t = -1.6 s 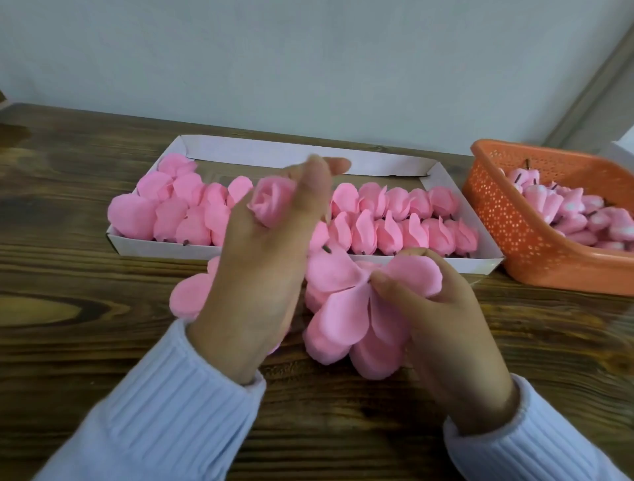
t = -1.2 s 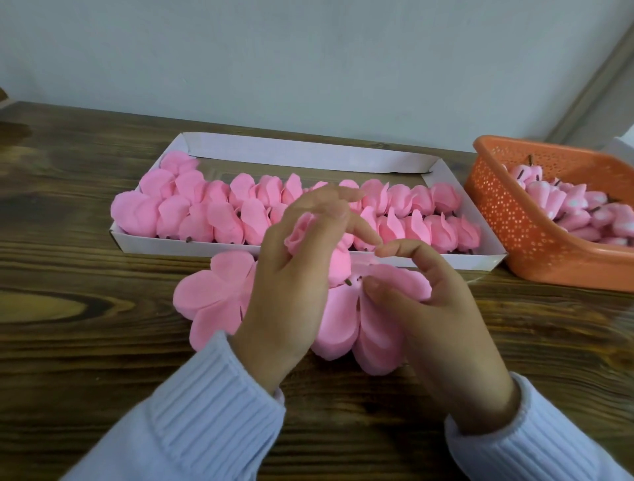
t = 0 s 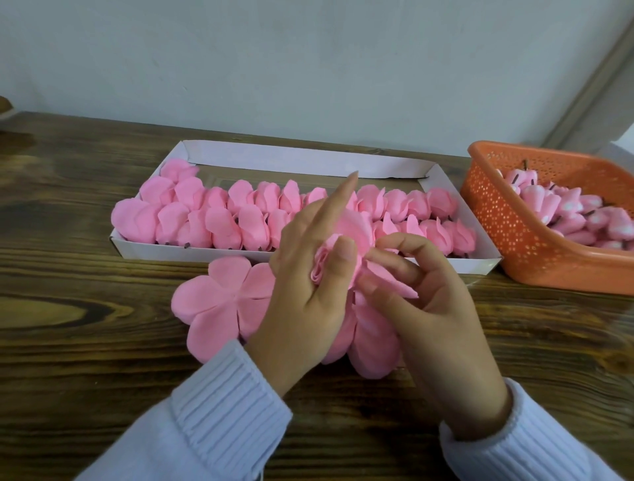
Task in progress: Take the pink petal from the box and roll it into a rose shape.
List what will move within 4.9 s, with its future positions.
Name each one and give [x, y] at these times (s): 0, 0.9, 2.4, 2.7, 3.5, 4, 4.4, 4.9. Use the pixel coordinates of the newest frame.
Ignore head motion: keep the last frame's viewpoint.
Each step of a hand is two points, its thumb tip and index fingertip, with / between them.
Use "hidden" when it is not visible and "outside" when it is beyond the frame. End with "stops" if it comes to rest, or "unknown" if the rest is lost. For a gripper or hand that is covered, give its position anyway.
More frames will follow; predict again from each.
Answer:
pink foam rose: [332, 258] [348, 266] [347, 275] [351, 280] [318, 254] [331, 263] [353, 276] [346, 286]
pink five-petal foam sheet: [369, 288] [368, 308] [375, 296] [379, 292] [354, 294] [370, 295] [381, 296] [381, 313]
left hand: [357, 229]/[356, 177] [399, 303]/[388, 220] [410, 290]/[407, 234] [407, 293]/[415, 242] [370, 249]/[379, 256] [383, 259]/[399, 246] [411, 321]/[437, 263] [415, 307]/[436, 273]
right hand: [360, 285]/[371, 247] [352, 291]/[342, 257] [382, 260]/[384, 276] [386, 261]/[392, 283] [396, 267]/[405, 239] [346, 291]/[357, 249] [358, 288]/[354, 242] [356, 298]/[343, 259]

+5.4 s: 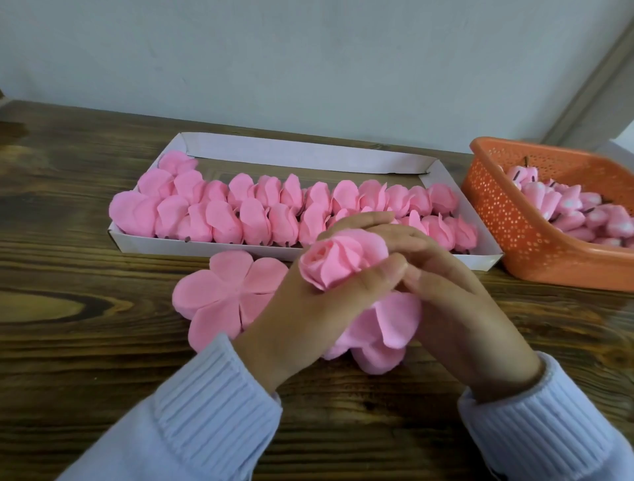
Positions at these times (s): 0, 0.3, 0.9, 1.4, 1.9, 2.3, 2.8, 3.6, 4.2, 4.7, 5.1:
pink foam rose: [339, 260] [329, 254] [363, 279] [351, 270] [336, 256] [356, 267] [361, 279] [347, 260] [367, 275] [334, 252] [357, 264]
pink five-petal foam sheet: [381, 312] [371, 300] [397, 265] [390, 271] [388, 285] [389, 269] [392, 286] [392, 257] [397, 259] [381, 276] [393, 254]
left hand: [399, 263]/[430, 250] [384, 240]/[404, 212] [417, 286]/[409, 278] [416, 284]/[422, 279] [405, 253]/[399, 261] [440, 300]/[387, 230] [427, 306]/[414, 259] [409, 260]/[423, 248] [425, 286]/[441, 276] [395, 249]/[399, 254] [430, 288]/[411, 245]
right hand: [378, 264]/[356, 239] [384, 279]/[369, 247] [393, 252]/[412, 243] [413, 252]/[413, 246] [382, 304]/[378, 266] [378, 276]/[348, 254] [371, 286]/[337, 266] [389, 255]/[395, 248] [407, 253]/[416, 245] [392, 277]/[385, 254] [369, 279]/[345, 248]

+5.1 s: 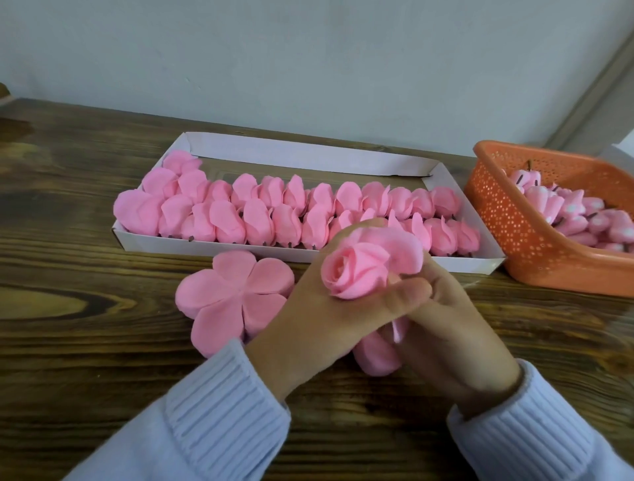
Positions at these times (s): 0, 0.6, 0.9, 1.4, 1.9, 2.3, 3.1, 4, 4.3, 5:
pink foam rose: [361, 266] [345, 255] [344, 252] [365, 263] [359, 268] [365, 273] [365, 276] [364, 279] [357, 278] [347, 278]
pink five-petal foam sheet: [396, 256] [377, 242] [386, 250] hidden hidden hidden hidden hidden hidden hidden
left hand: [434, 291]/[415, 248] [409, 256]/[406, 246] [404, 245]/[431, 239] [417, 272]/[419, 281] [431, 306]/[409, 280] [431, 300]/[414, 284] [435, 301]/[418, 264] [429, 293]/[424, 285] [427, 293]/[407, 297] [422, 275]/[415, 308]
right hand: [373, 281]/[348, 249] [388, 267]/[366, 267] [394, 254]/[396, 255] [446, 239]/[424, 241] [370, 274]/[361, 281] [375, 286]/[356, 292] [367, 283]/[346, 289] [382, 289]/[336, 296] [373, 288]/[339, 291] [356, 277]/[327, 300]

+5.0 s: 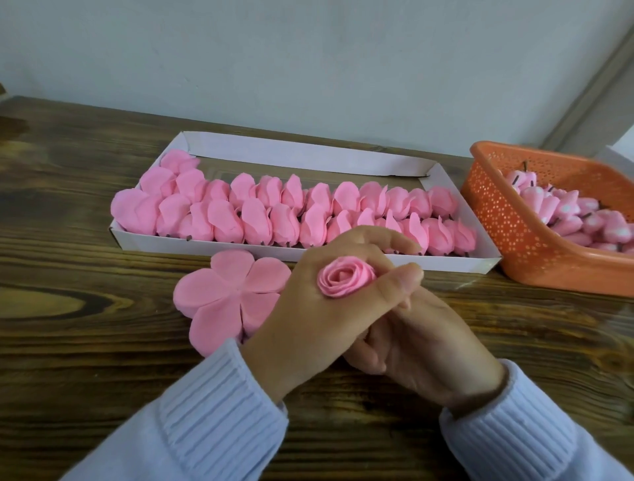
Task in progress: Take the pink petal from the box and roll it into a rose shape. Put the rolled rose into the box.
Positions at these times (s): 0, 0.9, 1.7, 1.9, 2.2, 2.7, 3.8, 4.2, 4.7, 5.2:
pink foam rose: [346, 277] [347, 275] [392, 237] [386, 239] [388, 243] [249, 55] [213, 164] [211, 172] [210, 165] [210, 165]
left hand: [420, 274]/[413, 307] [405, 256]/[406, 254] [399, 255]/[351, 253] [398, 257]/[374, 261] [392, 249]/[362, 260] [247, 56]/[225, 57] [213, 157]/[212, 155] [211, 154]/[199, 172] [215, 95]/[208, 104] [305, 172]/[311, 152]
right hand: [355, 276]/[325, 299] [399, 251]/[324, 252] [413, 254]/[386, 277] [402, 251]/[389, 271] [401, 261]/[389, 276] [404, 255]/[365, 244] [388, 271]/[364, 262] [387, 276]/[364, 266] [386, 281]/[359, 269] [436, 239]/[436, 248]

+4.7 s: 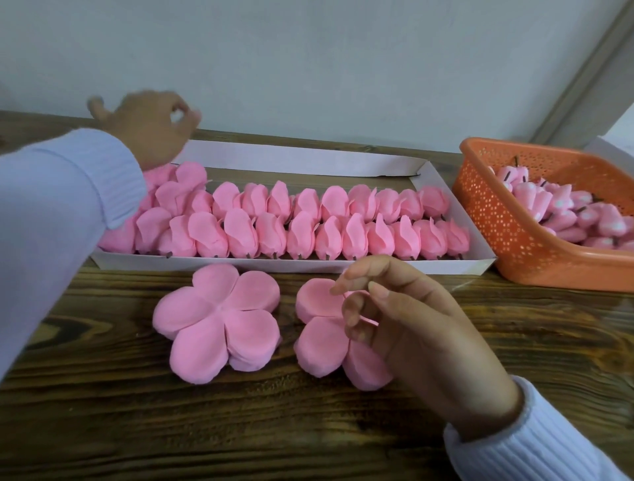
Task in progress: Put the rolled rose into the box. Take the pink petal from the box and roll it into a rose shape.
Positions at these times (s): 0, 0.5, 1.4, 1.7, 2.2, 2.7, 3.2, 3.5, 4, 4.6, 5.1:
pink foam bud with stem: hidden hidden hidden hidden hidden hidden [478, 190] [406, 238] [420, 243] [400, 251] [391, 255]
pink five-petal foam sheet: [347, 323] [347, 323] [347, 323] [347, 323] [347, 323] [347, 323] [354, 321] [349, 313] [354, 283] [354, 291] [352, 285]
left hand: [193, 102]/[186, 111] [285, 182]/[290, 162] [315, 294]/[316, 291] unknown
right hand: [372, 298]/[345, 286] [426, 247]/[425, 258] [532, 175]/[531, 174] unknown

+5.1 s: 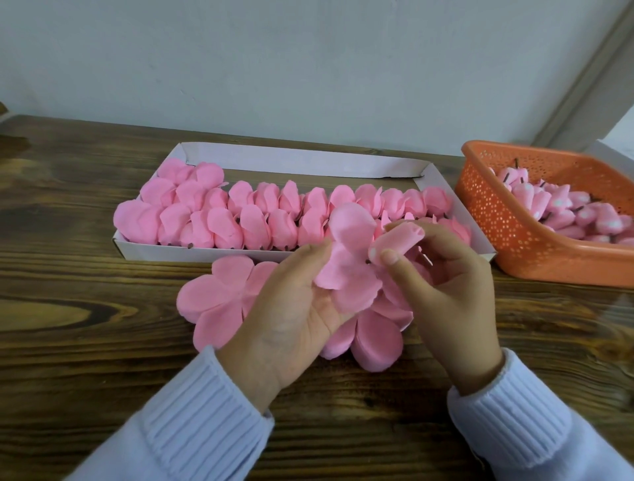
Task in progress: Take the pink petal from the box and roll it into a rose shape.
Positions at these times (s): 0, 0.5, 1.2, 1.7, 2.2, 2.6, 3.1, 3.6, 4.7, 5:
pink foam bud with stem: [396, 243] [378, 256] [366, 262] [357, 267] [353, 257] [356, 275] [358, 275] [359, 254] [309, 264] [313, 259]
pink five-petal foam sheet: [363, 262] [372, 278] [378, 277] [381, 284] [375, 281] [377, 284] [380, 286] [374, 280] [353, 287] [347, 278]
left hand: [337, 243]/[378, 240] [363, 299]/[391, 256] [400, 282]/[400, 270] [375, 270]/[386, 279] [373, 268]/[376, 238] [383, 284]/[382, 241] [384, 278]/[392, 246] [378, 256]/[385, 237] [369, 238]/[386, 218] [366, 247]/[380, 256]
right hand: [380, 251]/[385, 231] [357, 267]/[373, 239] [354, 276]/[360, 244] [386, 253]/[402, 208] [394, 255]/[397, 251] [383, 255]/[377, 251] [379, 259]/[366, 248] [371, 272]/[372, 243] [375, 268]/[363, 257] [373, 266]/[378, 265]

